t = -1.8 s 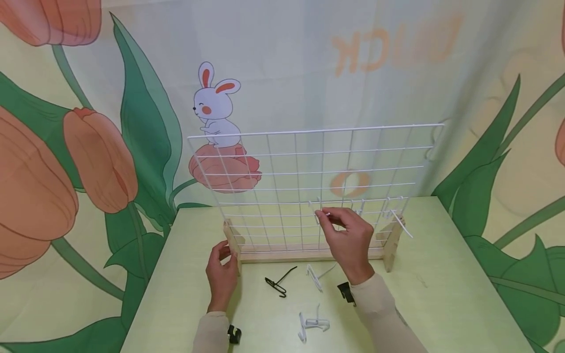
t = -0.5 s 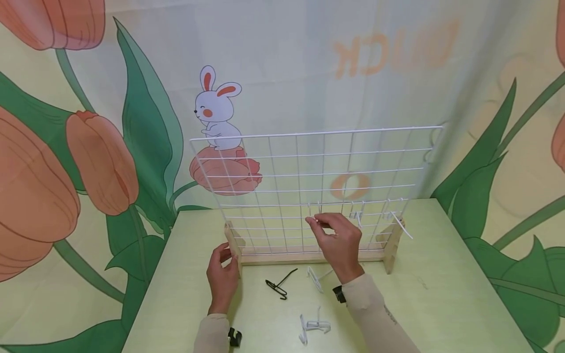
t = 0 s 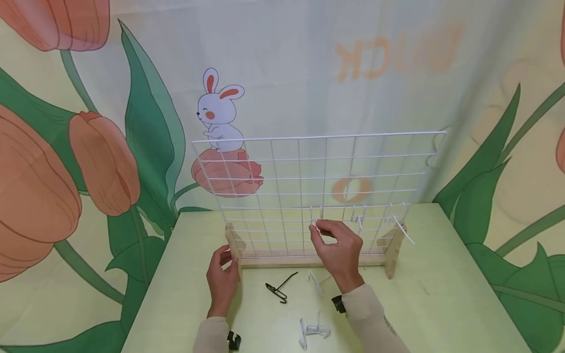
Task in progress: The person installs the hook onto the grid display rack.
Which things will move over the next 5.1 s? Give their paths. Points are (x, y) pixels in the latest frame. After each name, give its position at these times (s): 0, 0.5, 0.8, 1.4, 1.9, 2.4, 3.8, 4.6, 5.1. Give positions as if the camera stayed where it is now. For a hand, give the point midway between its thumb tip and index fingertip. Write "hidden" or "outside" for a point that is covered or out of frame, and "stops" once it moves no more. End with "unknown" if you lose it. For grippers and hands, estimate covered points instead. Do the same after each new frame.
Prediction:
right hand: (311, 222) (314, 228) (316, 233) (313, 248) (314, 259) (318, 263) (315, 272) (317, 272) (316, 277)

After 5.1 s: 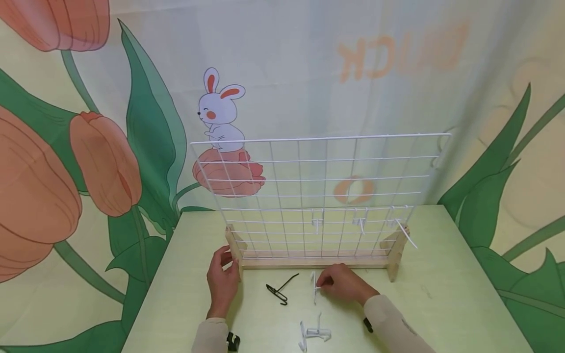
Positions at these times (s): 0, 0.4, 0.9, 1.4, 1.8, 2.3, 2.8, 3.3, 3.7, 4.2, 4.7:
white metal display hook: (315, 286) (313, 288) (315, 279) (314, 269) (313, 262) (313, 263) (303, 254) (294, 241) (287, 233) (282, 222) (274, 217)
right hand: (317, 279) (315, 281) (317, 271) (317, 261) (317, 250) (315, 252) (308, 249) (300, 242) (294, 234) (288, 224) (279, 219)

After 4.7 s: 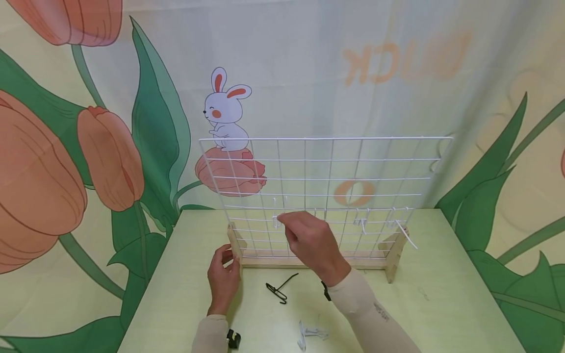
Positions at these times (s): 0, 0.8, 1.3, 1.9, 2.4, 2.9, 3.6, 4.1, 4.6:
white metal display hook: (278, 216) (273, 213) (275, 217) (276, 222) (277, 225) stops
right hand: (283, 218) (273, 219) (271, 223) (274, 228) (275, 231) (275, 234) (287, 250) (299, 265) (310, 283)

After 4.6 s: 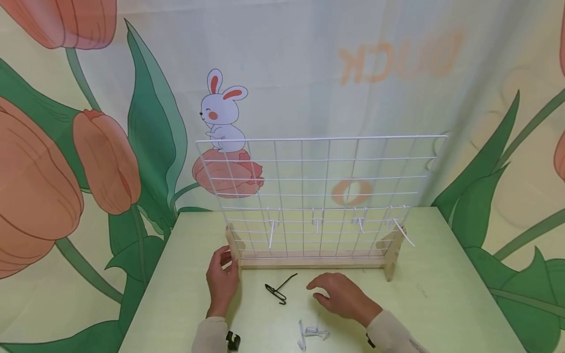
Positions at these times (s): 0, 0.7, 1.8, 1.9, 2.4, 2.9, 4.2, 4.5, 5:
white metal display hook: (318, 330) (318, 330) (318, 330) (318, 330) (318, 329) (320, 326) (323, 309) (320, 296) (314, 289)
right hand: (308, 283) (315, 296) (314, 314) (314, 314) (316, 311) (320, 308) (321, 291) (319, 287) (314, 281)

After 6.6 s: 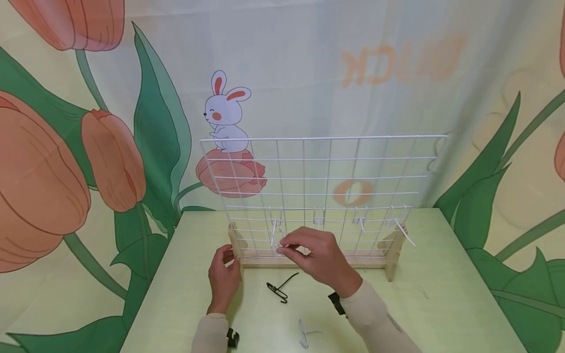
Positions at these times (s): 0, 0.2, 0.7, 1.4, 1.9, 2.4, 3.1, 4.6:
white metal display hook: (276, 245) (267, 242) (250, 232) (235, 219) (229, 213) (230, 209) (232, 209) (235, 221)
right hand: (280, 246) (271, 242) (255, 235) (239, 218) (231, 214) (229, 209) (231, 209) (230, 221)

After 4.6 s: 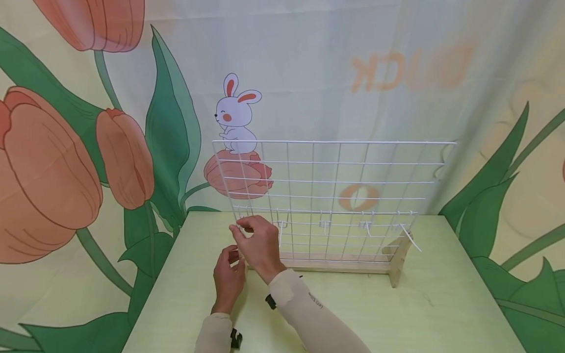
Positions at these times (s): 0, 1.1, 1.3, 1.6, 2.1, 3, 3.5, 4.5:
right hand: (237, 221) (257, 236) (266, 243) (281, 254) (302, 279) (314, 316) (313, 321) (308, 327)

